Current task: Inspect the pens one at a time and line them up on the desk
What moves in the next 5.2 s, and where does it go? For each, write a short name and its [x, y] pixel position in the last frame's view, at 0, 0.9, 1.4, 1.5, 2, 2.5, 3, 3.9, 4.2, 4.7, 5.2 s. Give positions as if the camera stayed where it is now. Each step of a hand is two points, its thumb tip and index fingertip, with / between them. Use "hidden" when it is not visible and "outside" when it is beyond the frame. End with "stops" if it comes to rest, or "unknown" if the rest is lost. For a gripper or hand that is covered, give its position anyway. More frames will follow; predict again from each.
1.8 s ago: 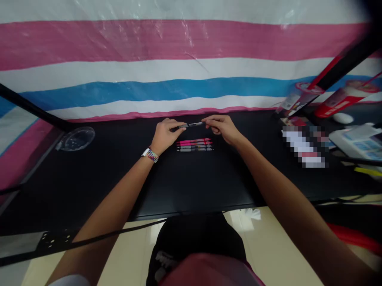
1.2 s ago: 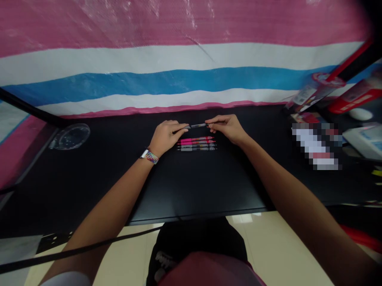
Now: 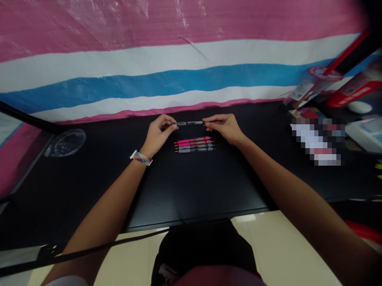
black and grey gel pen: [190, 123] [197, 117] [192, 122] [191, 121] [190, 124] [189, 122] [190, 125] [190, 119] stops
left hand: [179, 124]/[175, 123] [171, 121]/[171, 117] [175, 123]/[175, 128] [175, 122]/[173, 131] [179, 125]/[180, 116] [179, 126]/[180, 120] [178, 127]/[179, 124] [180, 125]/[178, 119] stops
right hand: [204, 125]/[204, 121] [216, 115]/[215, 112] [205, 123]/[205, 119] [205, 123]/[205, 120] [203, 125]/[203, 121] [203, 124]/[203, 120] [203, 124]/[203, 121] [210, 114]/[203, 114] [213, 111]/[203, 110] [212, 114]/[206, 112] [212, 115]/[207, 110]

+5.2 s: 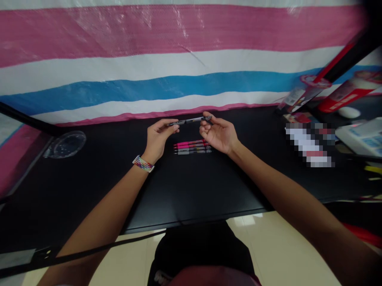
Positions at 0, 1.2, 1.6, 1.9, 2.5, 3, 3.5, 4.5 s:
black and grey gel pen: [189, 121] [189, 121] [189, 121] [189, 122] [191, 131] [192, 138] [191, 138] hidden
left hand: [179, 127]/[177, 121] [179, 126]/[177, 121] [179, 127]/[177, 121] [179, 126]/[177, 121] [182, 135]/[182, 130] [182, 139]/[182, 139] [178, 137]/[183, 139] [188, 136]/[185, 138]
right hand: [210, 118]/[205, 114] [212, 118]/[208, 117] [211, 119]/[207, 117] [211, 120]/[208, 117] [206, 132]/[203, 132] [206, 136]/[203, 138] [205, 137]/[202, 139] [193, 142]/[186, 140]

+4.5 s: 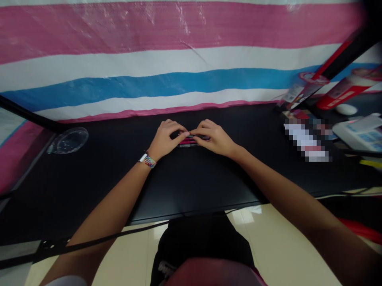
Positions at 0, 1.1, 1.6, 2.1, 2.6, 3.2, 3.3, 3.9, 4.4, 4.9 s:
black and grey gel pen: [190, 145] [191, 125] [191, 125] [191, 127] [192, 131] [195, 135] [194, 135] [192, 127] [193, 127] [192, 122]
left hand: [189, 133]/[186, 135] [181, 126]/[178, 133] [184, 129]/[186, 127] [184, 127]/[186, 129] [187, 133]/[190, 131] [192, 136]/[190, 138] [192, 137]/[187, 143] [181, 129]/[180, 137] [183, 129]/[184, 129] [177, 122]/[176, 128]
right hand: [194, 138]/[187, 136] [203, 122]/[202, 120] [202, 124]/[202, 123] [201, 125]/[201, 124] [200, 129]/[196, 129] [197, 139]/[203, 144] [193, 141]/[202, 147] [204, 121]/[201, 127] [204, 124]/[205, 123] [207, 121]/[209, 120]

